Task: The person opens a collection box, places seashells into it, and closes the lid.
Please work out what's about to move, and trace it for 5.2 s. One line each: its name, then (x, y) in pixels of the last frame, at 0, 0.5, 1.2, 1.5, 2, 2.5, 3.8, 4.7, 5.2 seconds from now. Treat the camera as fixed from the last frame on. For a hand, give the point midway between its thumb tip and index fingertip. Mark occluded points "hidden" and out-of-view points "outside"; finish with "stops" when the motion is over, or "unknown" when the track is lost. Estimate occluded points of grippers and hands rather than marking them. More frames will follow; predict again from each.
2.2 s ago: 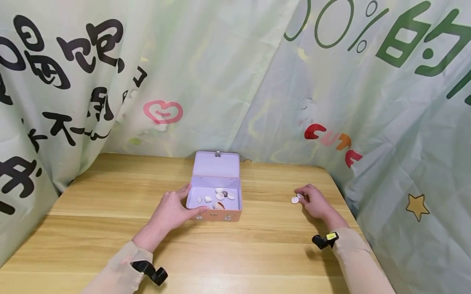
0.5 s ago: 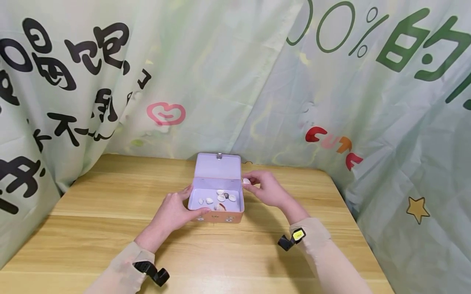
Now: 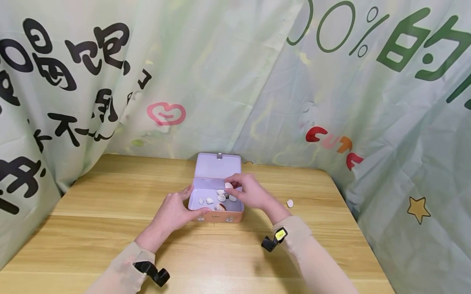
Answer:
small white seashell: (229, 185) (221, 191) (207, 192) stops
small white seashell: (290, 203) (290, 203) (290, 203) (290, 203) (290, 203) (290, 202) (285, 192) (262, 183) (246, 183)
right hand: (228, 188) (220, 193) (225, 191) (242, 186) (274, 187) (289, 201) (287, 193) (262, 185) (246, 185)

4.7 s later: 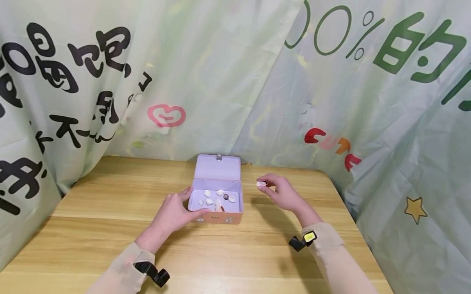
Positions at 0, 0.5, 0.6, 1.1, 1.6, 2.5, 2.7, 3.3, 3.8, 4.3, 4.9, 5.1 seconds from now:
small white seashell: (261, 184) (245, 184) (243, 185) (230, 187) (224, 191) (214, 198) stops
left hand: (204, 199) (203, 199) (203, 199) (203, 199) (203, 198) (199, 183) (198, 174) (201, 162) (207, 159) (206, 155) stops
right hand: (261, 186) (245, 186) (242, 187) (230, 189) (224, 193) (234, 179) (241, 171) (244, 169) (242, 167) (246, 163) stops

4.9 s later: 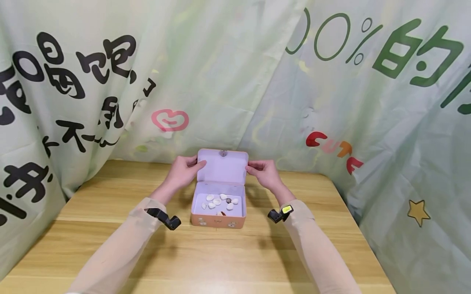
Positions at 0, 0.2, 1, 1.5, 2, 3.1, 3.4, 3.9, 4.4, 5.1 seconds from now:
pink tin box with hinged lid: (220, 194) (220, 194) (219, 196) (219, 198) (219, 200) stops
left hand: (205, 158) (205, 159) (205, 165) (204, 171) (203, 175) (203, 182) (203, 185) (204, 193) (202, 204) (202, 208)
right hand: (250, 166) (250, 167) (251, 173) (251, 179) (251, 181) (227, 199) (222, 199) (221, 212) (219, 223) (220, 226)

